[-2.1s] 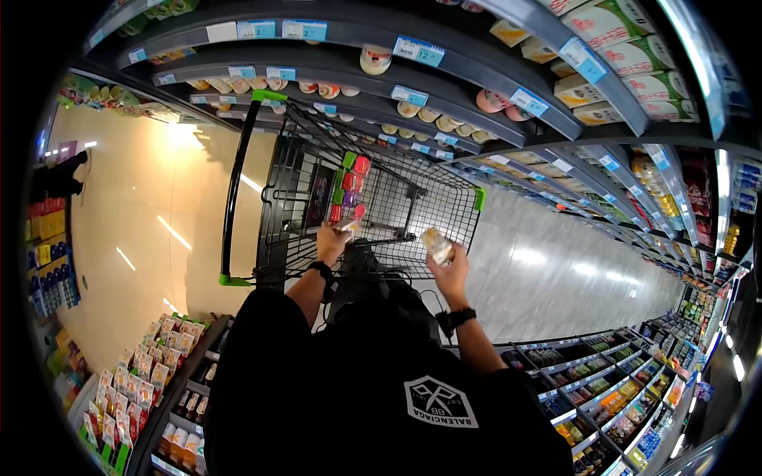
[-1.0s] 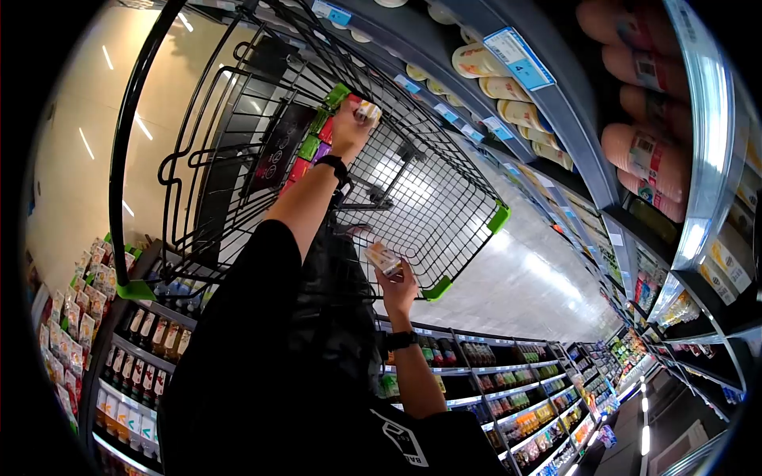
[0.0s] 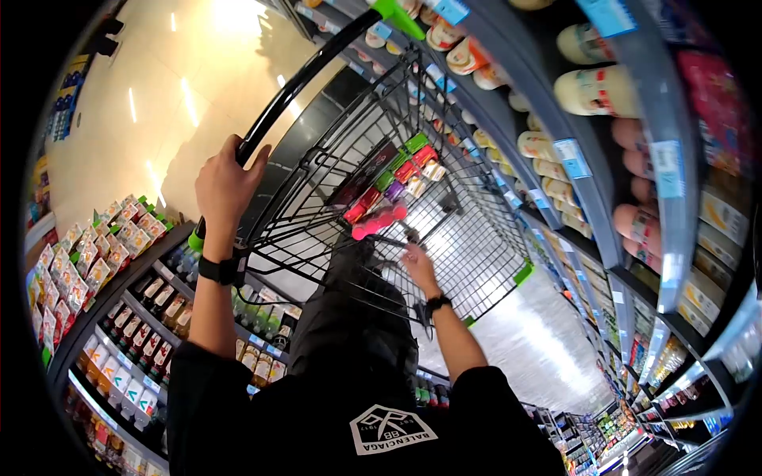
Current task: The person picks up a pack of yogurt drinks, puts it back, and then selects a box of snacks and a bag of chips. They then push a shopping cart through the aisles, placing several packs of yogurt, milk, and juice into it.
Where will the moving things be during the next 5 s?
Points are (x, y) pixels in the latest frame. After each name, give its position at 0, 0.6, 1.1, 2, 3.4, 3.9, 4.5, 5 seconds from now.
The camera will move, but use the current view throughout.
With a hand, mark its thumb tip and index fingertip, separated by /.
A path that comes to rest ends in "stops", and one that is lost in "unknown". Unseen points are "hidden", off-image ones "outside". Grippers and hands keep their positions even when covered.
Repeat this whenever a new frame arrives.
shopping cart with green corners: (387, 196) (422, 211) stops
small white and yellow carton: hidden (697, 293) (697, 293) (690, 269) (467, 293) (417, 226) (410, 232) (401, 242)
small white and yellow carton: hidden (691, 312) (691, 312) (691, 312) (674, 286) (546, 306) (500, 294) (424, 231)
left hand: (268, 143)/(242, 149) (298, 202)/(255, 163) (563, 398)/(588, 386) (699, 331)/(722, 312) (555, 400)/(547, 400) (481, 297)/(458, 293) (419, 239)/(409, 236) (406, 235)/(385, 231)
right hand: (403, 254)/(408, 244) (472, 358)/(475, 350) (472, 379)/(473, 372) (609, 384)/(621, 376) (670, 353)/(687, 350) (565, 349)/(578, 337) (508, 305)/(514, 294) (431, 231)/(420, 219)

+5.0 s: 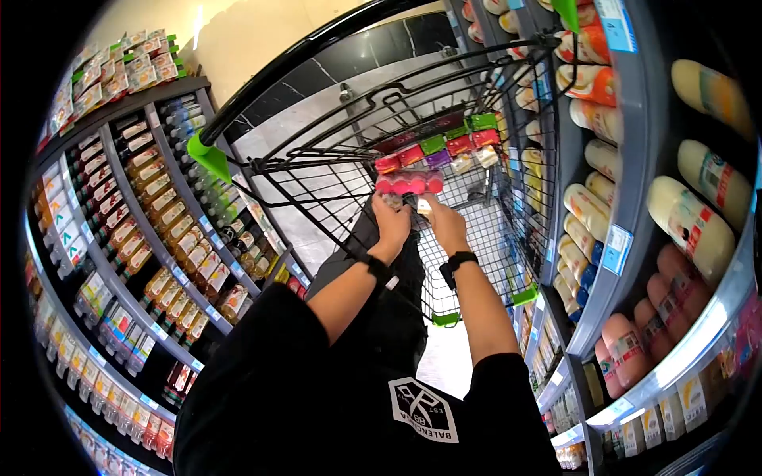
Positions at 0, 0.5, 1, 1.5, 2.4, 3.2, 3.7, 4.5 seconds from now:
shopping cart with green corners: (423, 178) (423, 178) (423, 178) (423, 178) (424, 312) (441, 348) (459, 371) (472, 439)
small white and yellow carton: (392, 201) (424, 295) stops
small white and yellow carton: (420, 205) (439, 296) stops
left hand: (404, 203)/(386, 186) (403, 246)/(397, 241) (392, 264)/(379, 257) (262, 313)/(263, 296) (342, 294)/(334, 282) (368, 341)/(359, 329) (374, 371)/(373, 360) (420, 437)/(430, 442)
right hand: (430, 213)/(428, 196) (407, 236)/(413, 214) (391, 318)/(404, 306) (374, 346)/(397, 342) (363, 382)/(368, 376) (404, 390)/(411, 388) (538, 473)/(545, 474) (546, 464)/(554, 471)

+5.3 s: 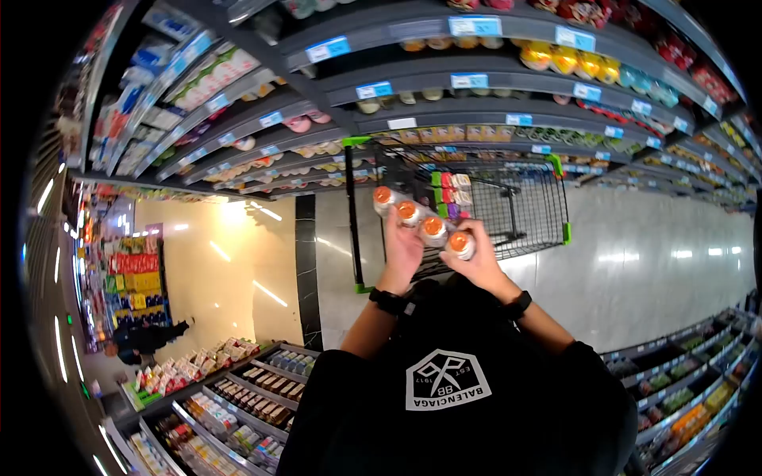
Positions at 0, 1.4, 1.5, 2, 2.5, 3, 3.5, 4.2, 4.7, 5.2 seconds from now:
pack of orange-capped white bottles: (423, 223) (479, 202) stops
pack of orange-capped white bottles: (452, 43) (452, 43) (452, 43) (452, 43) (452, 43) (452, 43) (447, 57) (439, 80) (438, 250) (512, 208)
left hand: (391, 207)/(409, 202) (367, 215)/(358, 216) (366, 215)/(357, 217) (371, 233)/(359, 220) (381, 272)/(375, 260) (400, 120)/(381, 97) (413, 43)/(405, 35) (409, 99)/(414, 83) (422, 263)/(423, 234) (380, 233)/(357, 224)
right hand: (447, 251)/(457, 225) (474, 210)/(479, 209) (477, 221)/(481, 220) (528, 285)/(532, 280) (535, 274)/(555, 268) (482, 53)/(493, 33) (480, 33)/(488, 37) (485, 88)/(485, 65) (458, 257)/(459, 237) (502, 207)/(511, 211)

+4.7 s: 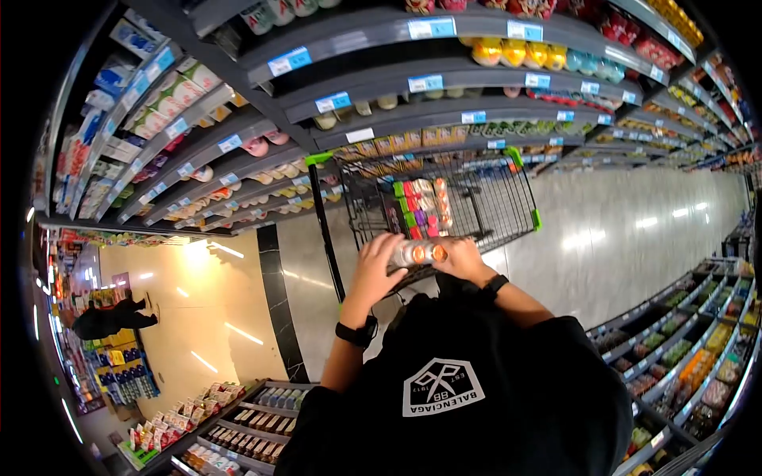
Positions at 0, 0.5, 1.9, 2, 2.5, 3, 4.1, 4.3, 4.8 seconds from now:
pack of orange-capped white bottles: (414, 253) (476, 204) (458, 198) stops
pack of yellow bottles: (519, 54) (519, 54) (519, 54) (519, 54) (519, 54) (518, 54) (500, 162) (476, 174) (492, 192)
left hand: (403, 267)/(399, 237) (352, 248)/(326, 242) (352, 269)/(337, 252) (355, 276)/(343, 258) (360, 281)/(344, 264) (381, 286)/(359, 281) (482, 152)/(486, 149) (474, 175)/(448, 169) (473, 252)/(458, 242)
right hand: (436, 257)/(433, 236) (468, 204)/(477, 206) (517, 331)/(516, 332) (517, 339)/(516, 341) (537, 200)/(544, 187) (546, 63)/(555, 45) (530, 192)/(532, 174) (508, 214)/(497, 177) (477, 204)/(484, 202)

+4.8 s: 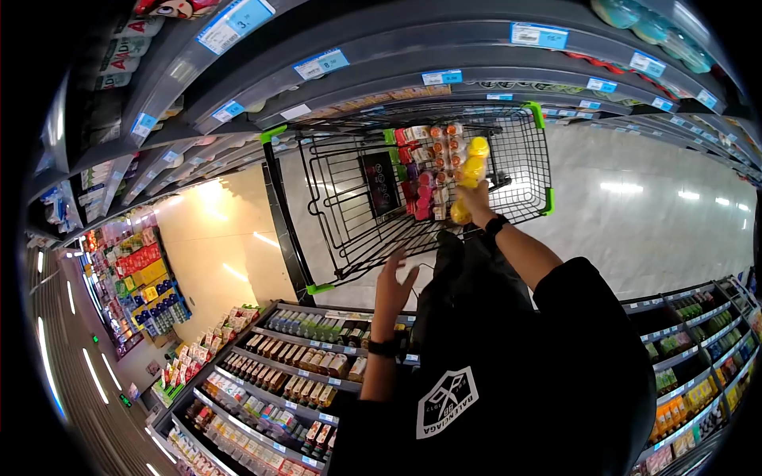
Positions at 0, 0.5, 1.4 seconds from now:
pack of yellow bottles: (470, 176) (471, 148) (466, 184)
left hand: (416, 265)/(404, 247) (404, 304)/(395, 291) (321, 272)/(296, 268)
right hand: (453, 184)/(467, 179) (469, 166)/(475, 158) (533, 285)/(535, 278)

